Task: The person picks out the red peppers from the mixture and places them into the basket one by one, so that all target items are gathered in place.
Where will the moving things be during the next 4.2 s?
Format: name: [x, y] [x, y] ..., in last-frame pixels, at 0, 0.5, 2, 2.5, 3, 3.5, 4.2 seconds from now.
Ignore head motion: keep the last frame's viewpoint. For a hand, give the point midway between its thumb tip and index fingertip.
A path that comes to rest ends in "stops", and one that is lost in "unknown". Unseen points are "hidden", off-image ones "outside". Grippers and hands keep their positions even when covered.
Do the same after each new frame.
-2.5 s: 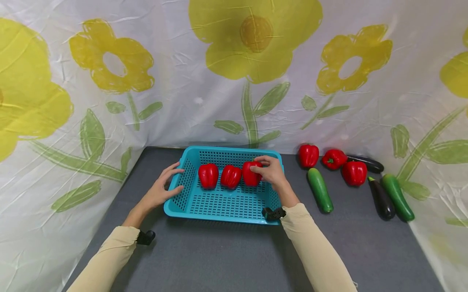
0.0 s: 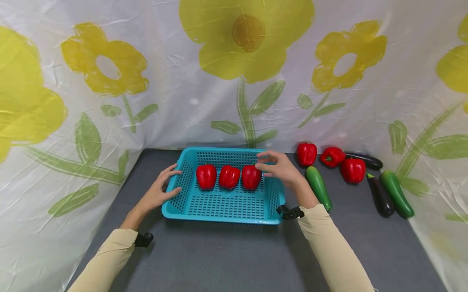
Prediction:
right hand: [251, 161] [262, 164] [319, 174] [335, 175] [349, 170] [352, 163] [346, 160]

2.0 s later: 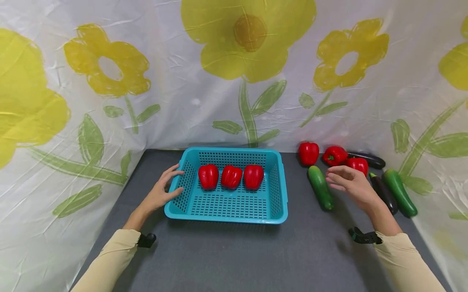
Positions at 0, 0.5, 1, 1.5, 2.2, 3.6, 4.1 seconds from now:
red bell pepper: [356, 168] [356, 168] [356, 168] [356, 168] [355, 169] [358, 164] [349, 162]
right hand: [321, 173] [337, 175] [351, 169] [354, 162] [348, 159] [353, 157] [344, 155]

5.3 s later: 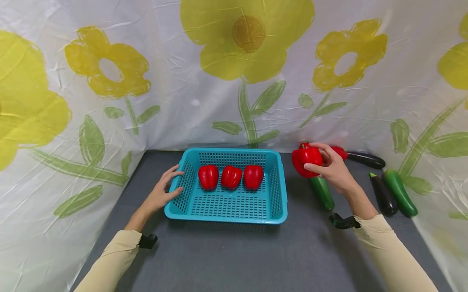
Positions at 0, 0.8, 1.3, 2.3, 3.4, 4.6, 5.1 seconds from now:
red bell pepper: [307, 161] [285, 157] [265, 158] [230, 170] [208, 187] [208, 196] [208, 198]
right hand: [301, 155] [279, 150] [261, 151] [226, 161] [205, 180] [206, 187] [205, 188]

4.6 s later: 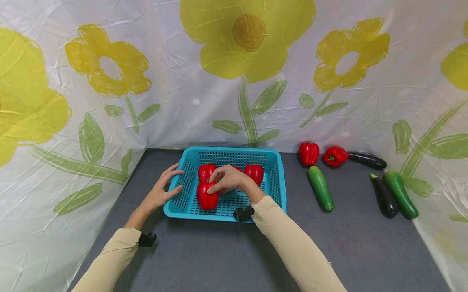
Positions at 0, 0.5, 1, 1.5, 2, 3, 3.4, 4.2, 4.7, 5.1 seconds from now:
right hand: [205, 186] [204, 187] [203, 190] [204, 190] [205, 184] [229, 169] [246, 163] [278, 165] [300, 167] [308, 163]

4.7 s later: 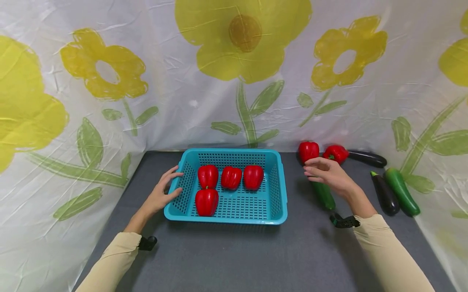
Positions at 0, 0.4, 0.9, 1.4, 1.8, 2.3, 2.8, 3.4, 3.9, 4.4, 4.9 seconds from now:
red bell pepper: [309, 152] [309, 152] [309, 152] [309, 153] [308, 153] [310, 152] [311, 148] [311, 145] [304, 146] [302, 149] [299, 150]
right hand: [300, 166] [308, 162] [307, 153] [304, 149] [302, 148] [304, 147] [305, 144] [306, 142] [300, 141] [300, 145] [297, 145]

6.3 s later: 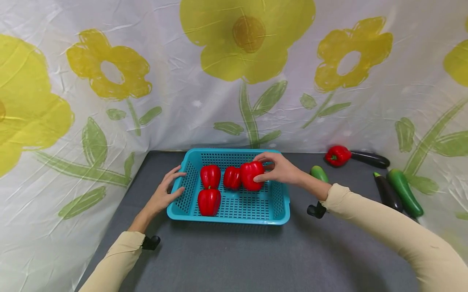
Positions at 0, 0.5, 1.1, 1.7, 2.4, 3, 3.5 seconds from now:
red bell pepper: [252, 176] [240, 184] [233, 191] [231, 190] [231, 198] [230, 202] [229, 203]
right hand: [248, 170] [236, 178] [228, 184] [227, 184] [228, 190] stops

